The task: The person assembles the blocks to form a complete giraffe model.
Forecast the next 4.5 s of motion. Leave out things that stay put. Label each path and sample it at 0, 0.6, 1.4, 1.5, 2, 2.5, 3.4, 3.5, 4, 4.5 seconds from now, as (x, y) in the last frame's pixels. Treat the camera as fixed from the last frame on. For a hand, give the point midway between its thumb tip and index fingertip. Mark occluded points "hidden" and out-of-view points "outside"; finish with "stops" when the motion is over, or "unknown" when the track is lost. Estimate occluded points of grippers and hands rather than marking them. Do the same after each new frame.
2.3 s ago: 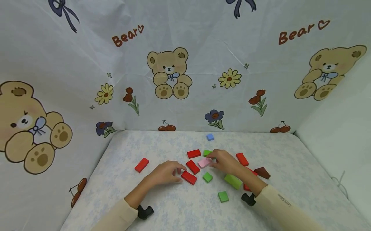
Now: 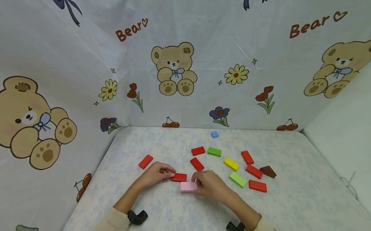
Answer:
pink rectangular block: (188, 187) (184, 186) (183, 187) (183, 187) (181, 187) stops
red rectangular block: (197, 164) (197, 164) (197, 164) (197, 164) (197, 164) (197, 164) (197, 164) (197, 164) (196, 164) (195, 171)
right hand: (195, 189) (190, 190) (188, 182) (188, 183) (187, 183) (186, 183) (201, 166) (201, 168) (200, 169) (200, 175)

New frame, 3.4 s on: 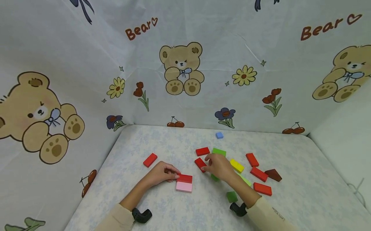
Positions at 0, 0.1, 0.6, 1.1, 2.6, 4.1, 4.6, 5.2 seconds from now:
red rectangular block: (201, 165) (201, 165) (200, 165) (200, 172) (199, 181) stops
right hand: (206, 166) (205, 168) (205, 169) (204, 176) (204, 184) (224, 157) stops

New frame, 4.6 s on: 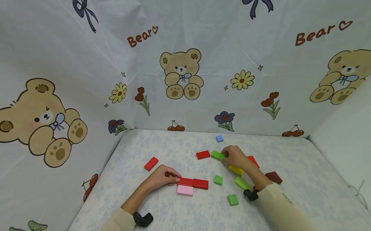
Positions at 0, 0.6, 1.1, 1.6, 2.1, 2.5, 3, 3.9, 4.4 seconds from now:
green rectangular block: (219, 156) (217, 155) (212, 163) (207, 177) (204, 189) (203, 195) (202, 194) stops
right hand: (223, 159) (223, 159) (218, 167) (214, 182) (211, 195) (210, 199) (208, 200) (205, 198) (204, 189)

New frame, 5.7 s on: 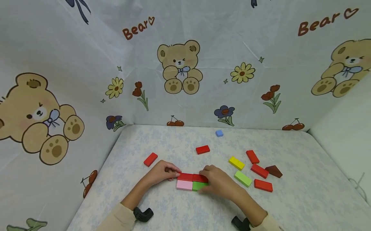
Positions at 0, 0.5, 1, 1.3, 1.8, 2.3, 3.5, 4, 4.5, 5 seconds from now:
red rectangular block: (203, 150) (203, 150) (203, 150) (203, 150) (202, 150) (203, 150) (198, 181) (192, 204) (190, 207) (189, 211)
right hand: (202, 184) (209, 164) (208, 153) (205, 149) (203, 151) (205, 152) (200, 184) (193, 208) (192, 214) (196, 221)

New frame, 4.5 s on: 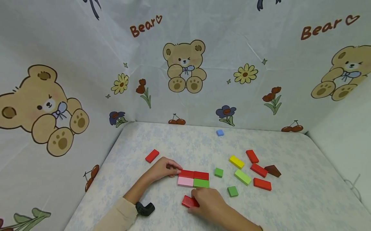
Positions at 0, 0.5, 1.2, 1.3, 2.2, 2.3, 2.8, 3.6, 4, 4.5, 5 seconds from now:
red rectangular block: (191, 203) (190, 206) (185, 202) (184, 201) (180, 194) stops
right hand: (193, 209) (197, 216) (193, 215) (192, 214) (185, 207) (185, 207) (188, 205) (224, 164) (239, 160) (240, 163) (237, 163)

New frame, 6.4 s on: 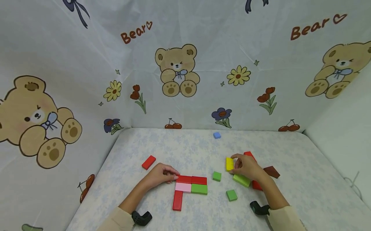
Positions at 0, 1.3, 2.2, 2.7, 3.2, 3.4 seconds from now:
yellow rectangular block: (230, 164) (215, 181) (209, 207) (208, 207) (206, 205) (205, 205)
right hand: (233, 166) (218, 185) (212, 210) (211, 208) (209, 210) (208, 211)

